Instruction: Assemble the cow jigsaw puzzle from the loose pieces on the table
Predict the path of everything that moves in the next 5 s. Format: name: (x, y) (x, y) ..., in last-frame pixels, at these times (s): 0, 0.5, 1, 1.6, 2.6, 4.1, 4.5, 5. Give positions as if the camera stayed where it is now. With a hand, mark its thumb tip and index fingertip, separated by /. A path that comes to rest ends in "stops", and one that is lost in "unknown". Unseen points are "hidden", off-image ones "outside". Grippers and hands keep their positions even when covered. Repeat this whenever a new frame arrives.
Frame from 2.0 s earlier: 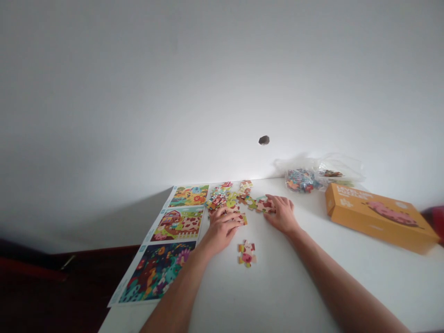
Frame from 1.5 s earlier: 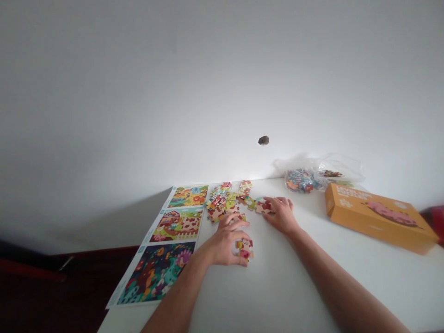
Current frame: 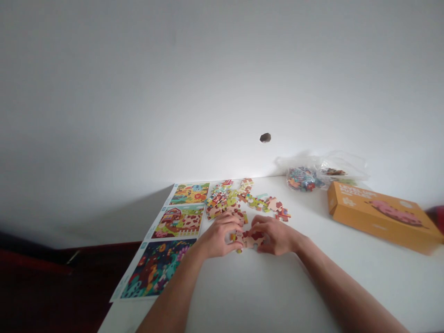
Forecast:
left hand: (243, 245)/(245, 235) (242, 246)/(244, 244) (241, 247)/(244, 248) (229, 215)/(235, 227) (234, 221)/(231, 234) (230, 221)/(237, 215) (224, 215)/(228, 209) (225, 215)/(231, 210)
right hand: (262, 249)/(249, 239) (263, 248)/(249, 240) (263, 251)/(252, 244) (267, 211)/(264, 211) (277, 201)/(265, 229) (259, 219)/(251, 208) (247, 235)/(240, 215) (246, 232)/(241, 215)

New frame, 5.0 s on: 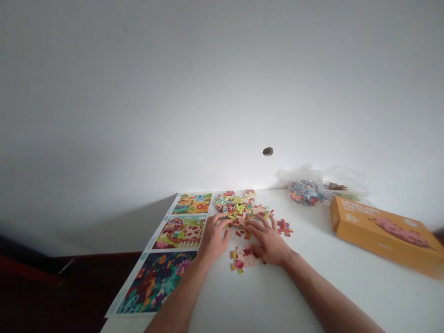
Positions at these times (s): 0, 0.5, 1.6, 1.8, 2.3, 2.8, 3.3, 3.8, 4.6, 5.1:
left hand: (227, 228)/(233, 222) (233, 233)/(235, 221) (233, 231)/(235, 221) (235, 233)/(238, 224) (233, 230)/(236, 220) (243, 244)/(248, 231) (242, 243)/(244, 228) (234, 231)/(232, 215) (237, 234)/(239, 224) (231, 226)/(231, 218)
right hand: (247, 247)/(243, 228) (250, 247)/(243, 228) (254, 234)/(248, 227) (257, 228)/(253, 224) (256, 232)/(250, 227) (267, 223)/(261, 223) (259, 236)/(248, 228) (261, 226)/(261, 212) (257, 232)/(252, 214) (259, 232)/(252, 220)

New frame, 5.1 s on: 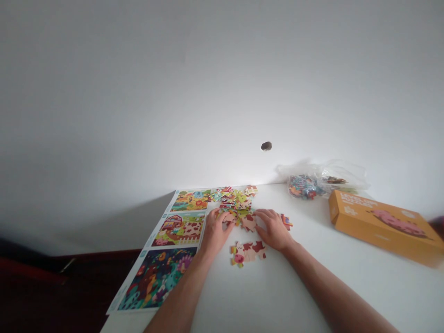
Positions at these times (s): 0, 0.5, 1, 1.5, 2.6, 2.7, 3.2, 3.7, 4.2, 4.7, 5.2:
cow body puzzle piece: (254, 251) (254, 251) (254, 251) (254, 251) (254, 251) (254, 251) (254, 251) (254, 250) (245, 248) (239, 248) (238, 247)
cow rump puzzle piece: (248, 222) (248, 222) (248, 222) (248, 222) (248, 222) (248, 222) (252, 219) (254, 224) (256, 223) (259, 222) (255, 246)
left hand: (230, 222)/(230, 214) (238, 231)/(241, 220) (226, 224)/(230, 215) (230, 226)/(236, 215) (231, 223)/(229, 213) (230, 223)/(230, 213) (231, 225)/(232, 216) (246, 260)/(250, 246) (239, 253)/(244, 242) (228, 247)/(240, 242) (231, 247)/(243, 244)
right hand: (258, 227)/(251, 215) (253, 231)/(247, 215) (257, 223)/(255, 212) (255, 226)/(252, 215) (267, 214)/(266, 209) (267, 215)/(264, 208) (260, 222)/(257, 212) (258, 229)/(258, 227) (260, 229)/(259, 222) (263, 229)/(262, 221) (262, 256)/(256, 243)

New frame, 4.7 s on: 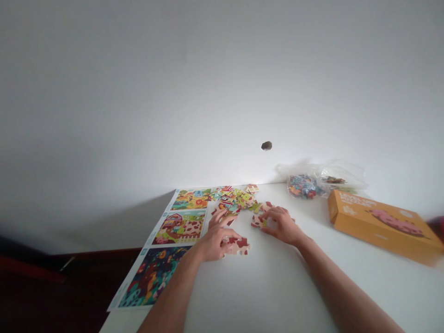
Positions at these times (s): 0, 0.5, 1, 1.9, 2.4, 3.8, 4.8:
cow face puzzle piece: hidden hidden hidden hidden (226, 255) (229, 267) (229, 268)
cow body puzzle piece: (239, 246) (238, 246) (238, 246) (241, 250) (241, 251) (246, 264) (245, 265)
cow rump puzzle piece: (259, 221) (255, 244) (254, 246) (257, 250) (257, 251) (266, 265) (266, 264)
left hand: (228, 245)/(240, 241) (231, 246)/(243, 242) (237, 247)/(249, 247) (245, 253)/(256, 256) (229, 242)/(233, 243) (235, 253)/(241, 255) (233, 222)/(238, 217)
right hand: (263, 228)/(262, 220) (262, 255)/(256, 242) (259, 256)/(253, 244) (264, 243)/(257, 246) (261, 247)/(255, 247) (269, 254)/(260, 260) (265, 220)/(259, 215)

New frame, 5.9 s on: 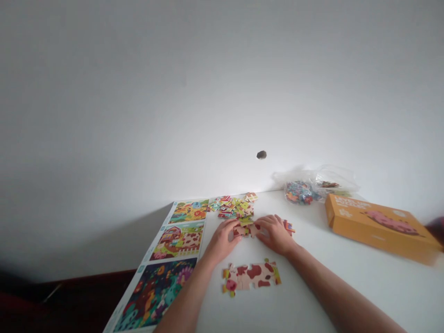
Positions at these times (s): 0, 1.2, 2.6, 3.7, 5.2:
green puzzle piece with cow horns: hidden hidden hidden (250, 217) (253, 229)
left hand: (238, 236)/(241, 222) (233, 232)/(232, 218) (236, 232)/(236, 215) (237, 231)/(239, 216) (236, 231)/(243, 224)
right hand: (259, 234)/(254, 225) (261, 225)/(258, 222) (254, 238)/(247, 216) (253, 234)/(246, 223) (255, 239)/(255, 221)

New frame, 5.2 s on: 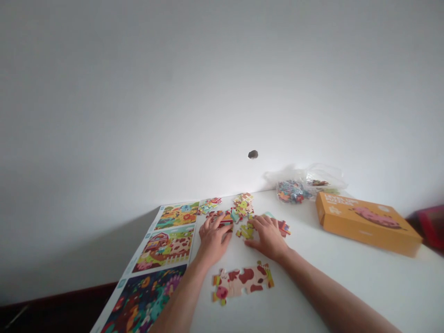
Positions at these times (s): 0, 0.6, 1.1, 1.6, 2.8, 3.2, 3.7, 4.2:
green puzzle piece with cow horns: (245, 231) (241, 240) (238, 248) (236, 256) (227, 265) (226, 270) stops
left hand: (228, 234)/(235, 226) (233, 237)/(238, 230) (232, 239)/(240, 235) (232, 242)/(241, 237) (230, 250)/(233, 251) (229, 255)/(230, 255) (229, 256)/(229, 254) (226, 260)/(230, 255)
right hand: (247, 242)/(248, 223) (246, 250)/(241, 232) (245, 259)/(237, 242) (244, 267)/(235, 248) (240, 282)/(232, 268) (240, 282)/(232, 272) stops

